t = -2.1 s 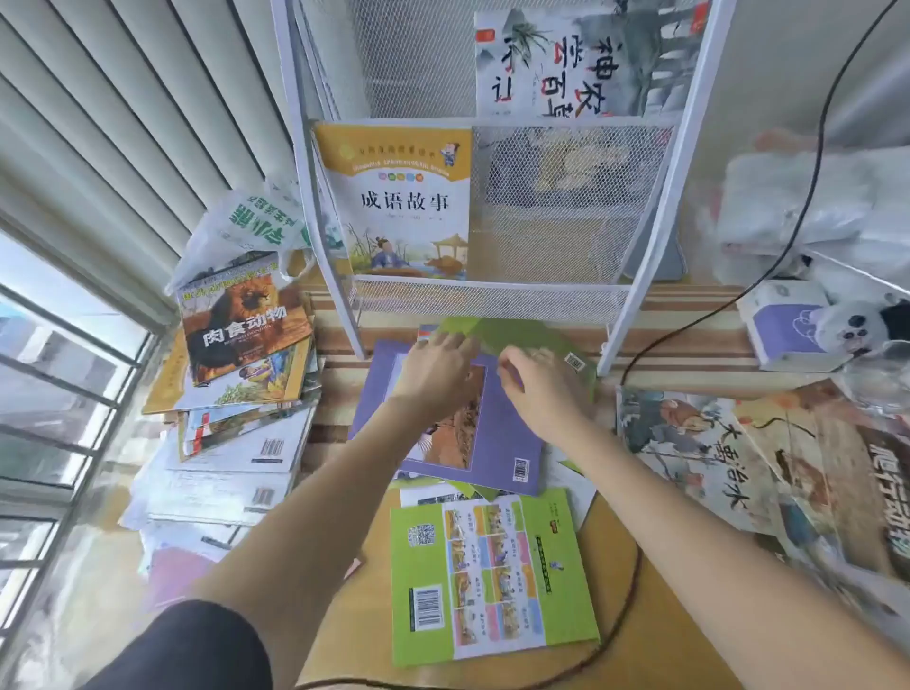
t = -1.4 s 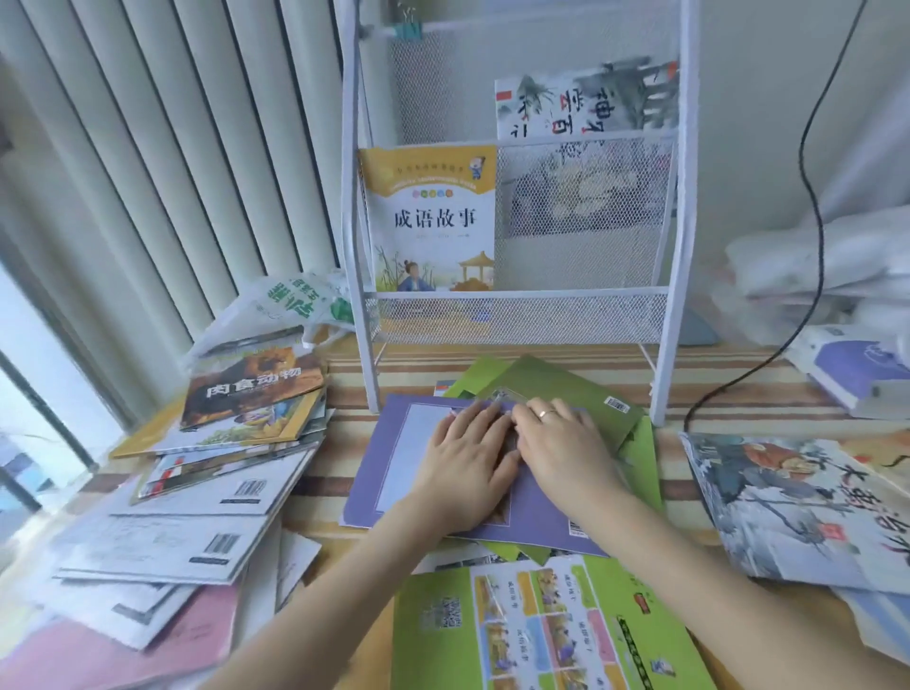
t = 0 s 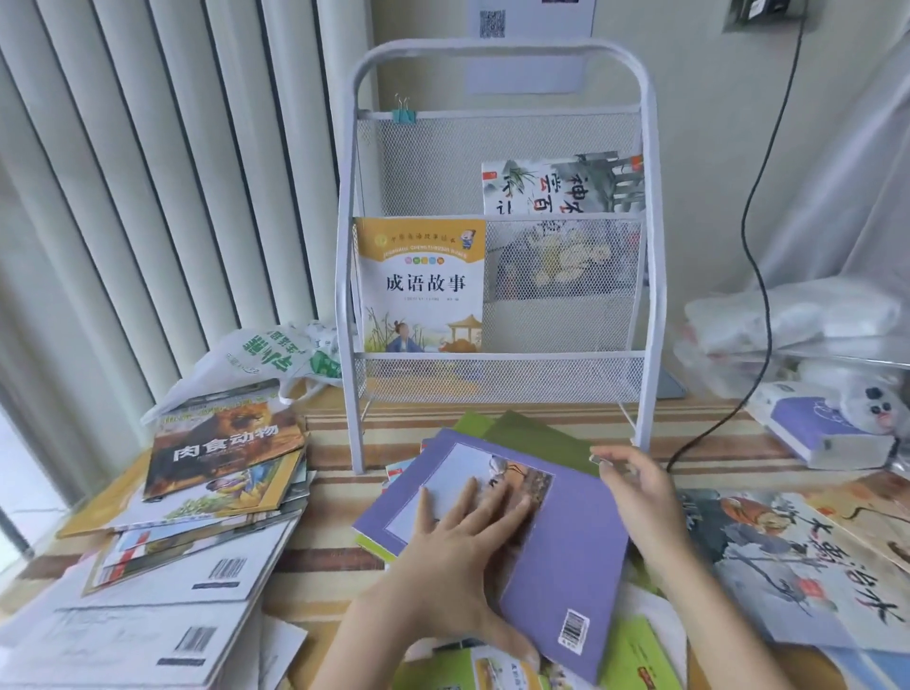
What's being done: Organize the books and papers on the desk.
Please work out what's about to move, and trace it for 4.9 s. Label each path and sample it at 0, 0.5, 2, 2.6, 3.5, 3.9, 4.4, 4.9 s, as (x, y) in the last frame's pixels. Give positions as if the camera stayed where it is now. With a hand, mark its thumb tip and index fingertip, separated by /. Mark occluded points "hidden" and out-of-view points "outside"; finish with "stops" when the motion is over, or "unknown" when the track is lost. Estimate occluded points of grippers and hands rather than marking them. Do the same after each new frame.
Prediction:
bird book with purple back cover: (500, 543) (507, 468) (410, 597) (382, 580) outside (380, 469) hidden hidden
camel book with olive zebra back cover: (543, 444) (543, 444) (543, 444) (519, 475) (471, 593) (398, 601) (398, 595) (419, 597)
green insect book with ladybug back cover: (472, 425) (472, 425) (472, 425) (472, 425) (492, 475) (500, 497) (508, 490) (526, 493)
left hand: (528, 653)/(530, 487) (508, 494)/(539, 483) (368, 529)/(319, 466) (325, 522)/(250, 465) (358, 483)/(373, 481) (343, 534)/(313, 499) (338, 538)/(309, 515) (368, 546)/(339, 471)
right hand: (599, 464)/(588, 457) (617, 410)/(551, 437) (535, 665)/(542, 541) (550, 523)/(556, 535) (538, 416)/(525, 432) (545, 481)/(551, 449) (537, 472)/(549, 463) (566, 460)/(579, 493)

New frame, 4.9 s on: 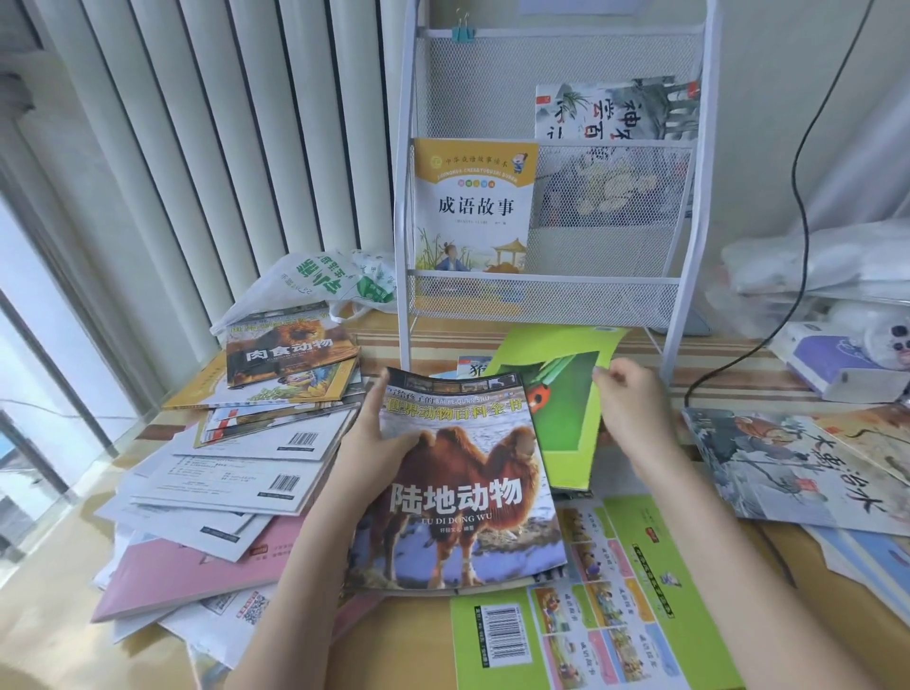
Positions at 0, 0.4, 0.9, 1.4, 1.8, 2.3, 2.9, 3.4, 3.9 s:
camel book with olive zebra back cover: (458, 484) (468, 522) (468, 400) (459, 397) hidden hidden hidden hidden hidden
green insect book with ladybug back cover: (557, 401) (649, 376) (524, 550) (489, 533) (461, 523) (445, 511) (486, 446) (518, 405) (552, 472)
ink-painting monkey story booklet: hidden (525, 388) (525, 388) (525, 388) (524, 393) (578, 395) (581, 386) stops
left hand: (424, 427)/(398, 368) (439, 440)/(451, 438) (441, 428)/(424, 396) (439, 423)/(423, 412) (419, 428)/(396, 422) (398, 405)/(379, 403) (424, 355)/(409, 333) (479, 353)/(455, 343) (505, 419)/(476, 430)
right hand: (598, 368)/(608, 394) (666, 302)/(665, 328) (585, 484)/(561, 491) (590, 413)/(580, 396) (566, 403)/(573, 402) (659, 406)/(650, 416) (515, 393)/(516, 383) (545, 396)/(546, 391) (574, 405)/(630, 366)

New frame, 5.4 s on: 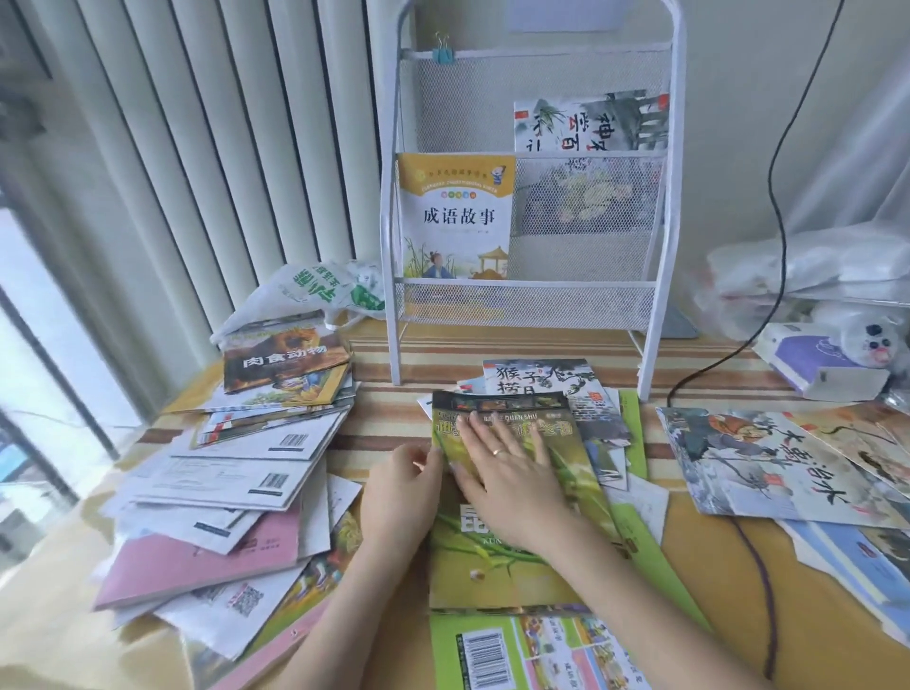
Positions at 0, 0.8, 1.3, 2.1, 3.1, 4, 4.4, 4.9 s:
green insect book with ladybug back cover: (515, 505) (468, 496) (468, 496) (468, 496) (468, 496) hidden hidden hidden
lion cover book: (284, 354) (284, 354) (285, 351) (315, 376) (545, 532) (535, 484) (544, 449) (539, 409)
left hand: (436, 438)/(441, 455) (365, 404)/(315, 365) (360, 364)/(320, 390) (388, 416)/(334, 380) (602, 624)/(586, 533) (499, 437)/(489, 427) (501, 447)/(479, 390) (508, 389)/(482, 371)
right hand: (450, 458)/(459, 409) (455, 464)/(459, 409) (456, 461)/(458, 408) (453, 463)/(456, 410) (619, 416)/(597, 424) (574, 439)/(591, 411) (578, 398)/(586, 395) (566, 395)/(567, 410)

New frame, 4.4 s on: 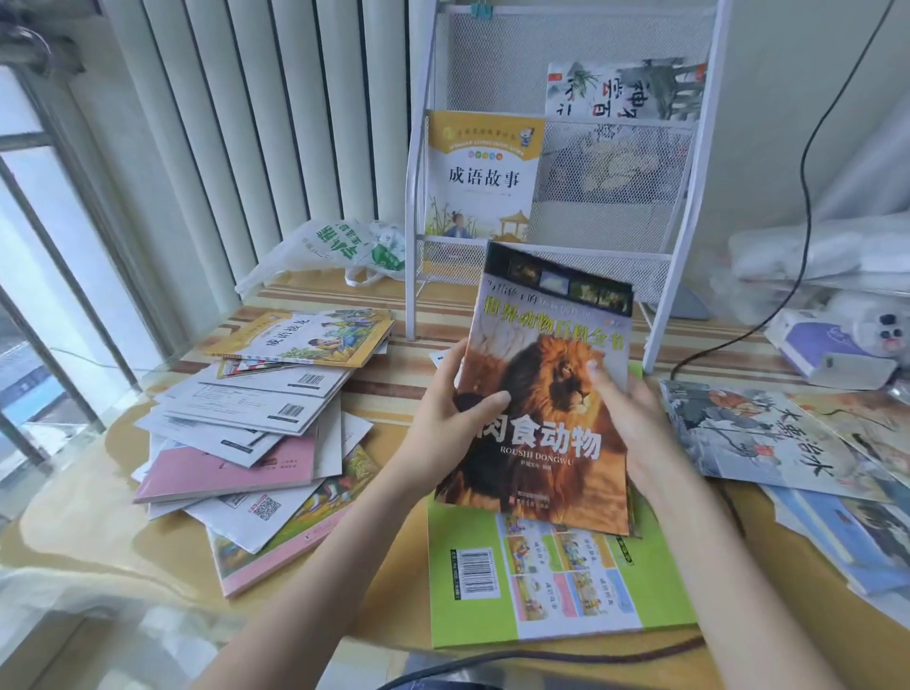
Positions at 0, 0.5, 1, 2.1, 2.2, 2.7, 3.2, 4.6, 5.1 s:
lion cover book: (545, 396) (542, 353) (571, 373) (592, 441) (613, 443) (684, 465) (729, 462) stops
green idiom book: (562, 572) (562, 572) (562, 572) (562, 572) (562, 572) (551, 560) (564, 536) (521, 423) (509, 439)
left hand: (504, 394)/(488, 341) (516, 337)/(492, 322) (503, 325)/(515, 357) (506, 402)/(512, 446) (487, 399)/(492, 427) (505, 518)/(473, 457) (522, 437)/(497, 447) (471, 389)/(462, 413) (383, 364)/(358, 338)
right hand: (581, 356)/(590, 358) (569, 347)/(569, 364) (598, 354)/(609, 367) (633, 414)/(643, 410) (657, 413)/(663, 409) (723, 434)/(735, 418) (769, 428)/(788, 412) (549, 383)/(548, 375) (536, 392)/(537, 385)

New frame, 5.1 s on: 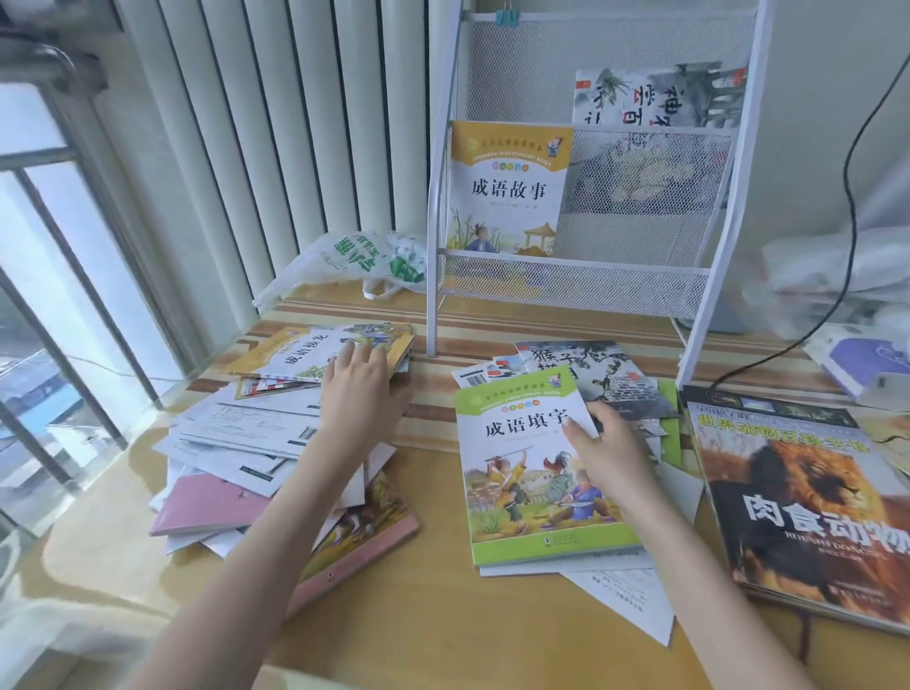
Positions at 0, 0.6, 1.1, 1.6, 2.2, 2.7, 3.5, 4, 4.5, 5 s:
green idiom book: (540, 467) (542, 468) (543, 468) (545, 469) (545, 467) (470, 414) hidden hidden hidden hidden
yellow idiom book: (320, 351) (331, 350) (338, 366) (359, 357) (454, 333) (554, 469) (532, 477) stops
pink idiom book: (213, 504) (213, 504) (213, 504) (213, 504) (213, 504) (213, 504) (213, 504) (232, 502) (231, 511) (244, 494)
left hand: (405, 383)/(379, 356) (368, 367)/(379, 373) (379, 381)/(375, 386) (360, 361)/(369, 350) (437, 371)/(447, 342) (509, 577)/(535, 486) (300, 417)/(311, 386) (319, 398)/(320, 385) (246, 486)/(237, 417) (252, 443)/(247, 400)
right hand: (567, 416)/(568, 407) (567, 419)/(567, 411) (567, 420)/(566, 411) (571, 422)/(566, 418) (584, 414)/(578, 410) (560, 430)/(575, 424) (393, 437)/(383, 426) (294, 477)/(297, 426) (319, 507)/(307, 455) (341, 456)/(355, 460)

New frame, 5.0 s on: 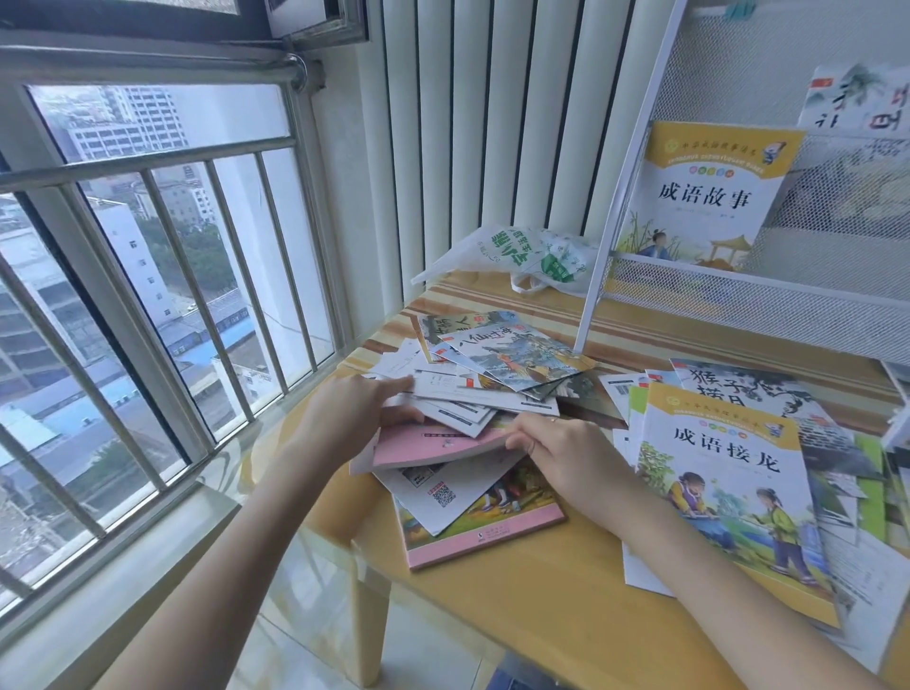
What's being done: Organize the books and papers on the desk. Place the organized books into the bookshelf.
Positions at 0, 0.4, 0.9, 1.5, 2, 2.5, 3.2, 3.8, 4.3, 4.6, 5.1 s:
pink idiom book: (444, 442) (488, 444) (518, 436) (598, 372) (723, 454) (730, 481) stops
white booklet with thumbnails and QR code: (448, 485) (448, 485) (448, 485) (448, 485) (448, 485) (448, 485) (496, 579) (492, 582) (494, 580) (506, 550) (541, 545)
left hand: (419, 403)/(415, 365) (394, 379)/(394, 371) (412, 403)/(434, 380) (520, 352)/(509, 344) (665, 422)/(632, 399) (660, 456)/(644, 428) (539, 469)/(545, 460) (524, 460)/(537, 448) (517, 446)/(526, 429) (521, 421)/(520, 405) (519, 407)/(515, 409)
right hand: (506, 432)/(507, 439) (575, 426)/(575, 455) (614, 397)/(591, 417) (704, 341)/(683, 347) (772, 429)/(768, 399) (784, 467)/(796, 460) (538, 476)/(558, 435) (521, 493)/(540, 447) (519, 482)/(530, 440) (534, 465)/(551, 430) (550, 451)/(548, 415)

